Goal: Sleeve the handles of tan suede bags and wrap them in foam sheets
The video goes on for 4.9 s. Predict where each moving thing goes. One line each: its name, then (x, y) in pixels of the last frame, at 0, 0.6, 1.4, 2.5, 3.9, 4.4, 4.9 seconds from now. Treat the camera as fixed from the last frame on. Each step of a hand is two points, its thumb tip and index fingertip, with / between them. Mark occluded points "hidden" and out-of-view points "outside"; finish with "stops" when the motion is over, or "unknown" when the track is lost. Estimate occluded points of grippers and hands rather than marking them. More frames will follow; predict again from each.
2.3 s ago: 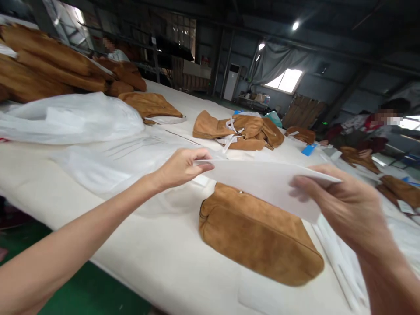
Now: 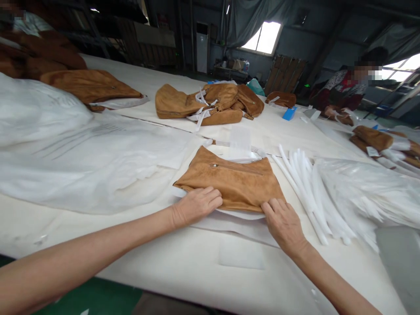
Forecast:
wide white foam sheet: (233, 224) (228, 225) (231, 234) stops
long white foam strip: (241, 251) (241, 251) (241, 251) (241, 251) (241, 251) (237, 134) (237, 131)
left hand: (213, 199)/(214, 205) (192, 213)/(197, 213) (224, 235)/(242, 216) (228, 218)/(245, 207) (227, 217)/(243, 202) (229, 209)/(243, 206) unknown
right hand: (269, 206)/(265, 212) (266, 226)/(247, 220) (289, 194)/(281, 193) (336, 253)/(340, 271) (241, 226)/(237, 203) (244, 146)/(249, 147) (239, 135)/(243, 136)

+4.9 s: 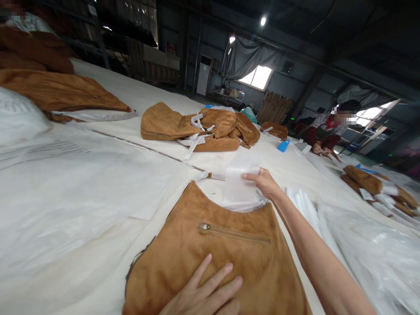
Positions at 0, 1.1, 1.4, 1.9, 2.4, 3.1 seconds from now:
long white foam strip: (241, 175) (248, 303) (246, 303) (246, 312) (244, 308) (247, 302)
right hand: (242, 177)/(246, 177) outside outside outside outside outside

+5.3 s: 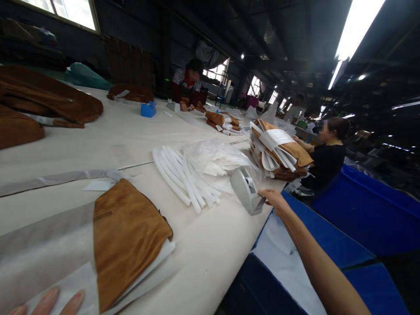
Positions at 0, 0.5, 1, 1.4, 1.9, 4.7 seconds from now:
long white foam strip: hidden hidden hidden (26, 307) (18, 307) outside
piece of clear tape: (257, 194) (272, 208) (253, 241) outside (72, 287) hidden
right hand: (257, 190)/(259, 195) (270, 201)/(271, 205) (250, 235)/(257, 243) outside (80, 277)/(91, 271) unknown

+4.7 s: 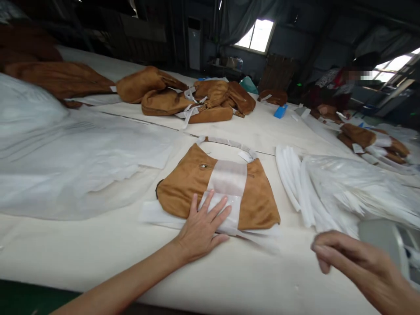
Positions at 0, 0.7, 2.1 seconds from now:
left hand: (227, 235)/(231, 209) (228, 237)/(232, 210) (213, 219)/(220, 195)

